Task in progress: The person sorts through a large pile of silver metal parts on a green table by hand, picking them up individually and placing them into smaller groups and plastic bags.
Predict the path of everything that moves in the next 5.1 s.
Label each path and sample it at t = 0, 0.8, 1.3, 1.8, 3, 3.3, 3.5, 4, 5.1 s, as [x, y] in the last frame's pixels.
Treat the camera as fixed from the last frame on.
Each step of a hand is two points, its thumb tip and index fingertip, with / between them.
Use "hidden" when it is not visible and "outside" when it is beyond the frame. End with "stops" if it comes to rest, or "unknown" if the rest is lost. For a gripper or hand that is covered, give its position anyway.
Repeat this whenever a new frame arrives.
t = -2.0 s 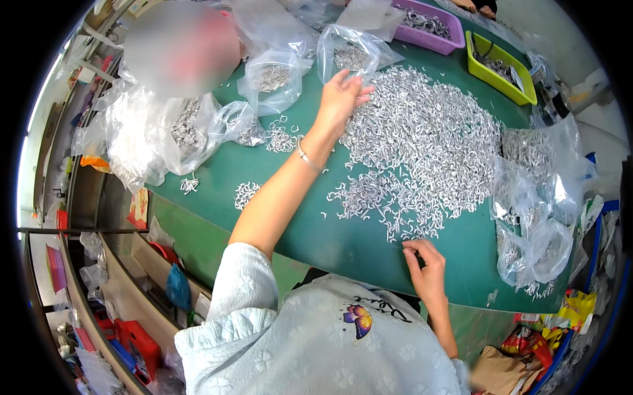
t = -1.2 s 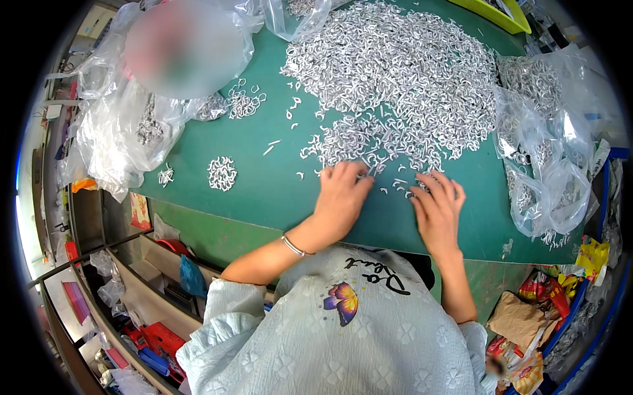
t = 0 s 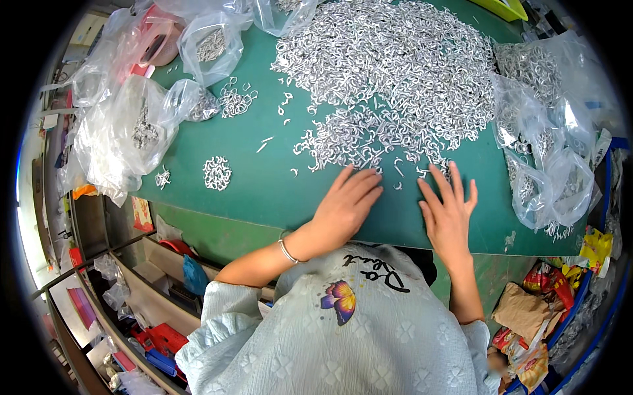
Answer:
left hand: [372, 207]/[385, 189] [374, 205]/[391, 192] [395, 220]/[404, 210] [394, 214]/[397, 206] [401, 207]/[407, 199] [406, 221]/[413, 211] [406, 223]/[420, 212] [401, 230]/[415, 218] [428, 187]/[430, 181]
right hand: [422, 203]/[420, 180] [421, 210]/[418, 201] [424, 212]/[426, 204] [407, 216]/[412, 204] [428, 171]/[433, 168] [432, 203]/[436, 196] [447, 185]/[452, 170] [447, 185]/[449, 175] [459, 182]/[465, 180]

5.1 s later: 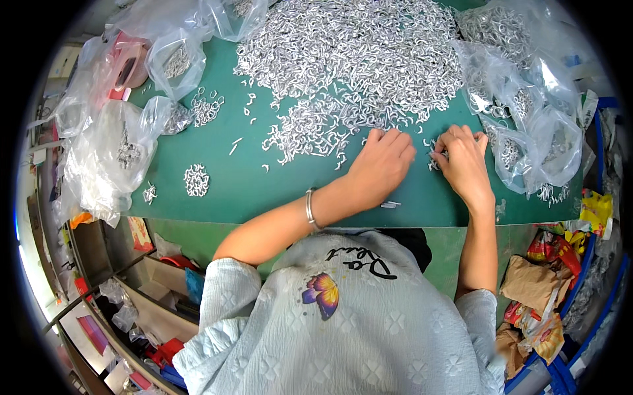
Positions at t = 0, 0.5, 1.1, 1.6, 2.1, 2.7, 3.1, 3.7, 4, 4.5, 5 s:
left hand: [403, 164]/[405, 159] [383, 197]/[388, 185] [391, 218]/[401, 202] [367, 135]/[368, 127] [365, 130]/[365, 125] [377, 195]/[385, 181] [381, 203]/[394, 187] [349, 149]/[358, 131] [350, 138]/[350, 128] [372, 204]/[375, 197] [346, 140]/[346, 130]
right hand: [436, 155]/[442, 153] [416, 178]/[419, 177] [408, 148]/[404, 138] [401, 140]/[404, 133] [396, 134]/[399, 127] [423, 169]/[426, 164] [414, 175]/[415, 168] [389, 151]/[382, 133] [384, 151]/[381, 137] [401, 156]/[400, 146] [395, 151]/[396, 146]

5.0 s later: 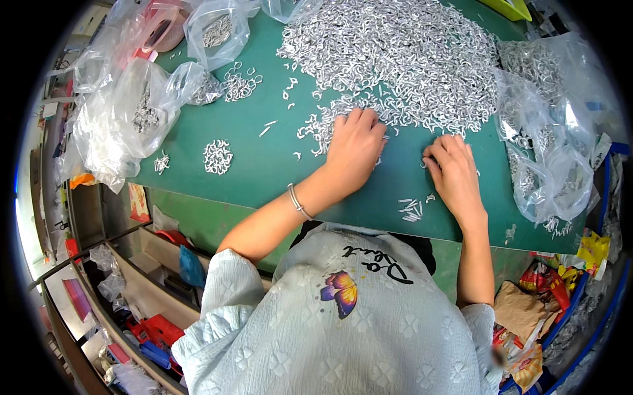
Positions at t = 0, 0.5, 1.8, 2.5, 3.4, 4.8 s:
left hand: [381, 143]/[383, 133] [399, 187]/[397, 182] [362, 137]/[364, 131] [362, 134]/[365, 131] [394, 207]/[400, 199] [384, 199]/[385, 195]
right hand: [426, 162]/[429, 157] [396, 129]/[395, 122] [397, 126]/[398, 121] [390, 141]/[393, 137] [403, 189]/[405, 181] [413, 151]/[409, 146]

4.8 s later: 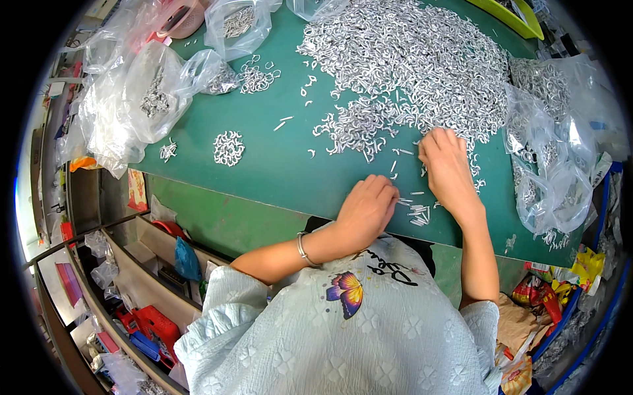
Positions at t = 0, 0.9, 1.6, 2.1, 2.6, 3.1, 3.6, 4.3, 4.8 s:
left hand: [393, 202]/[395, 198] [382, 171]/[383, 166] [391, 187]/[398, 177] [362, 164]/[365, 156] [364, 171]/[364, 158] [391, 193]/[394, 185] [390, 151]/[395, 133] [386, 131]/[392, 120] [397, 125]/[398, 119]
right hand: [424, 157]/[421, 152] [433, 194]/[433, 188] [438, 198]/[442, 191] [404, 151]/[404, 145] [394, 152]/[397, 148] [426, 180]/[425, 172] [434, 159]/[434, 147] [420, 133]/[423, 125] [430, 133]/[436, 130]

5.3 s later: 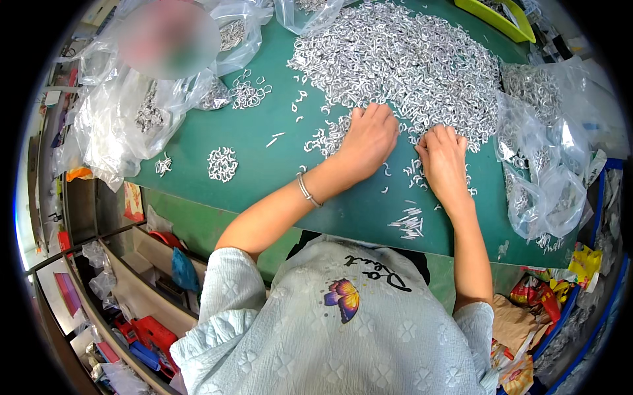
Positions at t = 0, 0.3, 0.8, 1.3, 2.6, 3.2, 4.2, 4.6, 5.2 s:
left hand: [393, 134]/[394, 130] [401, 204]/[402, 198] [400, 164]/[407, 158] [401, 189]/[405, 185] [373, 142]/[373, 137] [394, 204]/[399, 196] [369, 143]/[372, 132] [367, 138]/[372, 132] [355, 128]/[362, 121]
right hand: [419, 149]/[424, 145] [416, 147]/[420, 144] [426, 191]/[430, 184] [434, 172]/[439, 168] [430, 164]/[431, 159] [424, 212]/[427, 206] [395, 143]/[397, 138] [414, 203]/[417, 200] [408, 144]/[412, 136]

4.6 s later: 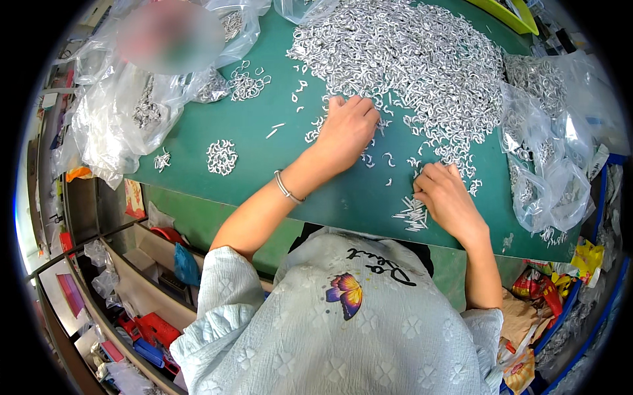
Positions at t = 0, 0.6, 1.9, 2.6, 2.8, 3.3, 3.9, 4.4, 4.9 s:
left hand: [370, 128]/[375, 122] [358, 117]/[365, 111] [383, 125]/[383, 120] [401, 216]/[406, 209] [378, 171]/[386, 156] [335, 141]/[343, 127] [344, 151]/[349, 143] [350, 166]/[359, 154] [345, 133]/[349, 127]
right hand: [419, 194]/[421, 191] [412, 134]/[415, 126] [420, 202]/[426, 199] [439, 196]/[440, 188] [415, 178]/[415, 163] [367, 147]/[360, 126] [383, 149]/[379, 134] [378, 149]/[380, 140] [384, 148]/[385, 141]

